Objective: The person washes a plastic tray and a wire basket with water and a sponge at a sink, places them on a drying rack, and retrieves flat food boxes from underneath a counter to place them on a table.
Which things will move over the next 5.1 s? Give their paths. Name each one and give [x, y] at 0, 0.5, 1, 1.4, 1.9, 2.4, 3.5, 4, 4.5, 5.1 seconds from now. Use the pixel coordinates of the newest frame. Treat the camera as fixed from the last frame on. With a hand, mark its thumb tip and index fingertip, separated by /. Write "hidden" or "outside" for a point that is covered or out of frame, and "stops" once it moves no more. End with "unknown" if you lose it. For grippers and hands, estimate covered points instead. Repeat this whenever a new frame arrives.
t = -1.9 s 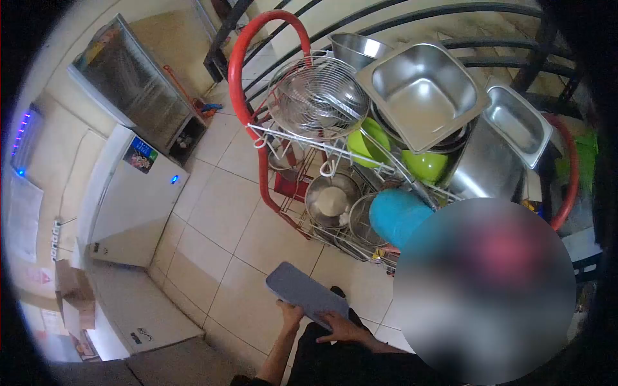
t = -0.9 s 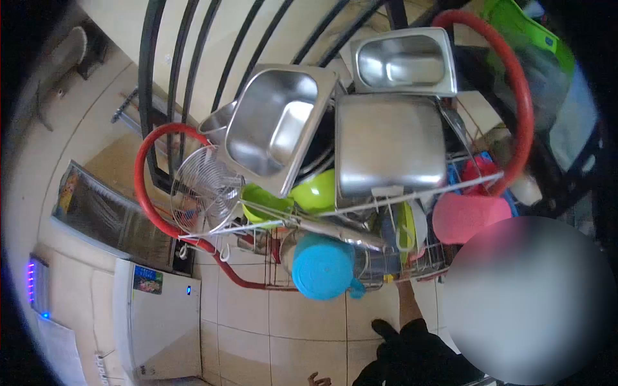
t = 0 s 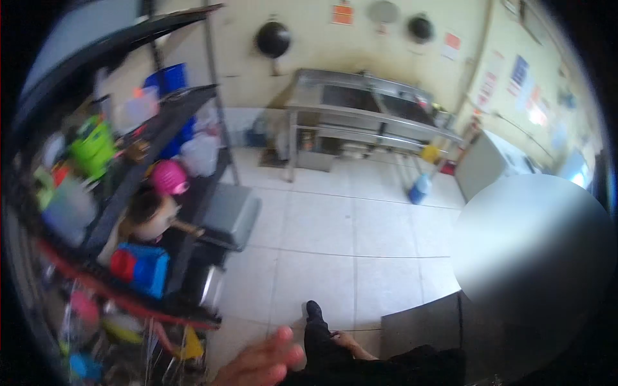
black smartphone: hidden [510, 159] [510, 159] [510, 159] [510, 159] [511, 158] [565, 181] [572, 191] [580, 202] [586, 214]
left hand: outside/[275, 364] [473, 126]/[475, 115] [483, 129]/[486, 131] [485, 150]/[485, 149] [488, 164]/[485, 165] [515, 159]/[513, 158] [566, 179]/[568, 177] [573, 189]/[574, 189] [580, 200]/[581, 200] [587, 212]/[588, 211]
right hand: [332, 336]/[333, 333] [415, 260]/[413, 260] [449, 231]/[446, 234] [473, 220]/[471, 222] [511, 161]/[514, 162] [512, 160]/[515, 155] [560, 208]/[562, 212] [555, 226]/[555, 229] [561, 239]/[560, 242] [589, 220]/[589, 220]

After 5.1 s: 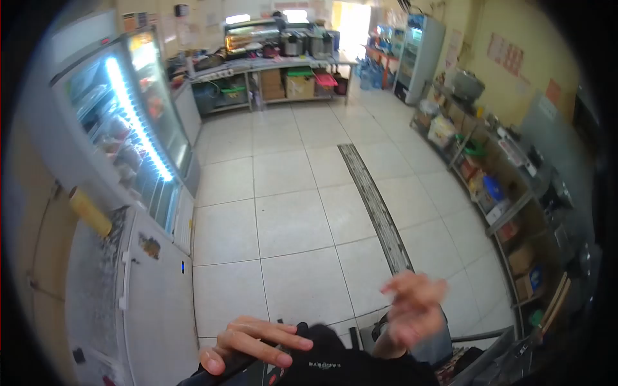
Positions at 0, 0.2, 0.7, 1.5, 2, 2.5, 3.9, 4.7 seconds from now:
black smartphone: [253, 372] [318, 183] [357, 80] [366, 45] [366, 39] [374, 35] [364, 29] [339, 24]
left hand: [218, 371]/[222, 359] [297, 170]/[312, 135] [348, 68]/[354, 61] [367, 42]/[365, 38] [369, 37]/[367, 35] [373, 33]/[373, 30] [363, 27]/[363, 26] [340, 23]/[339, 22]
right hand: [389, 327]/[396, 320] [437, 187]/[455, 177] [410, 69]/[414, 64] [387, 138]/[391, 140] [382, 90]/[384, 88] [389, 95]/[391, 97] [374, 57]/[374, 58] [352, 54]/[352, 56]

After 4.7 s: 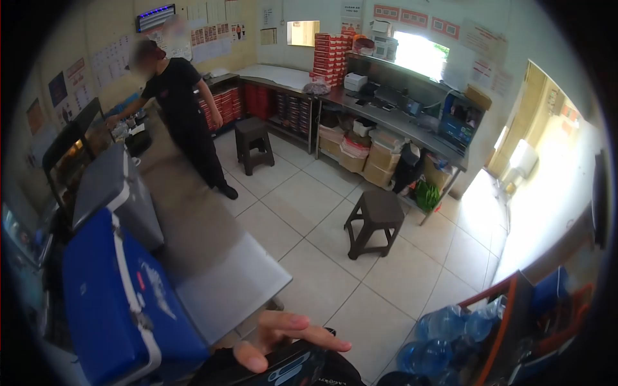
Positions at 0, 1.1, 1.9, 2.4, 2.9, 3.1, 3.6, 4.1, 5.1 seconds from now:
black smartphone: [285, 368] [347, 69] [344, 116] [339, 125] stops
left hand: [287, 380]/[258, 360] [340, 68]/[343, 63] [339, 115]/[341, 112] [334, 126]/[336, 120] stops
right hand: outside [372, 182]/[373, 184] [345, 163]/[351, 158] [370, 141]/[370, 140] [397, 132]/[400, 130] [400, 132]/[403, 130] [385, 126]/[388, 124] [389, 129]/[392, 127] unknown

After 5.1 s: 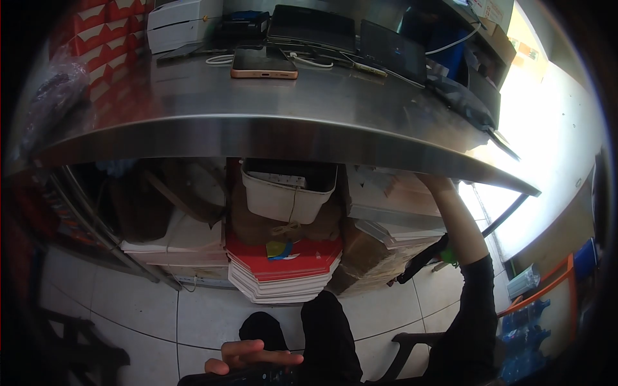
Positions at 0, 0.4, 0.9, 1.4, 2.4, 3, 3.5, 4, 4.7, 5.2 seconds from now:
black smartphone: [242, 375] [230, 373] [207, 376] outside outside outside outside outside outside outside
stack of flat food boxes: hidden hidden hidden hidden [427, 182] [427, 184] [456, 183] [457, 194] [479, 217] [457, 220]

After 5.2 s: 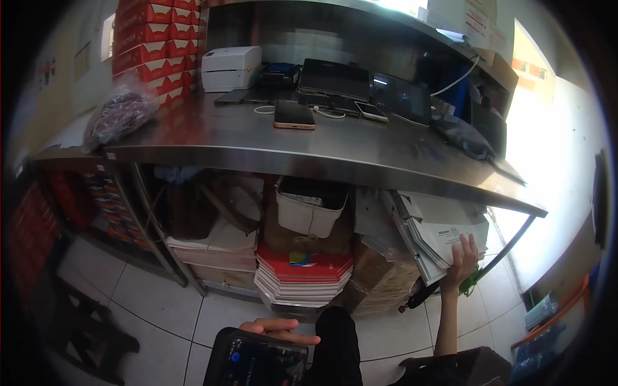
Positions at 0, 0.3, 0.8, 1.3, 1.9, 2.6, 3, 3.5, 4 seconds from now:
black smartphone: [258, 362] [248, 379] outside outside [196, 384] hidden hidden hidden [255, 371]
stack of flat food boxes: [436, 230] [442, 230] [461, 271] [391, 351] [344, 368] [352, 348] [355, 346] [351, 346] [348, 345]
left hand: outside/[263, 323] outside/[253, 338] outside/[226, 361] outside outside/[176, 364] outside outside outside/[239, 380] outside/[232, 379]
right hand: [450, 250]/[455, 246] [450, 258]/[456, 247] [502, 330]/[512, 318] outside/[490, 378] [388, 368]/[388, 349] [359, 347]/[368, 325] [354, 347]/[366, 325] [352, 344]/[361, 321] [351, 342]/[361, 319]

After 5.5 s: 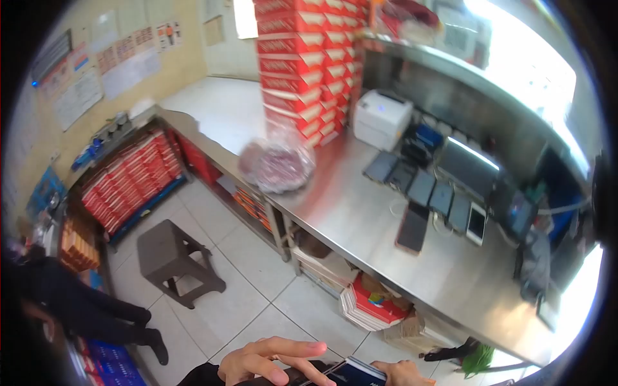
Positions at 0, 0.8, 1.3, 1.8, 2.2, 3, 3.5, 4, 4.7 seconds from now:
black smartphone: [280, 378] hidden [82, 91] [136, 54] [158, 49] [156, 53] [161, 51] [161, 55] [104, 76]
stack of flat food boxes: [355, 375] [125, 164] [192, 84] [208, 95] [209, 98] [212, 114] [213, 114] [213, 114] hidden
right hand: outside/[374, 369] [96, 119]/[110, 94] [174, 76]/[171, 69] [190, 95]/[188, 91] [188, 97]/[188, 92] [208, 112]/[216, 112] [196, 127]/[200, 124] [153, 203]/[157, 205] [181, 276]/[185, 281]

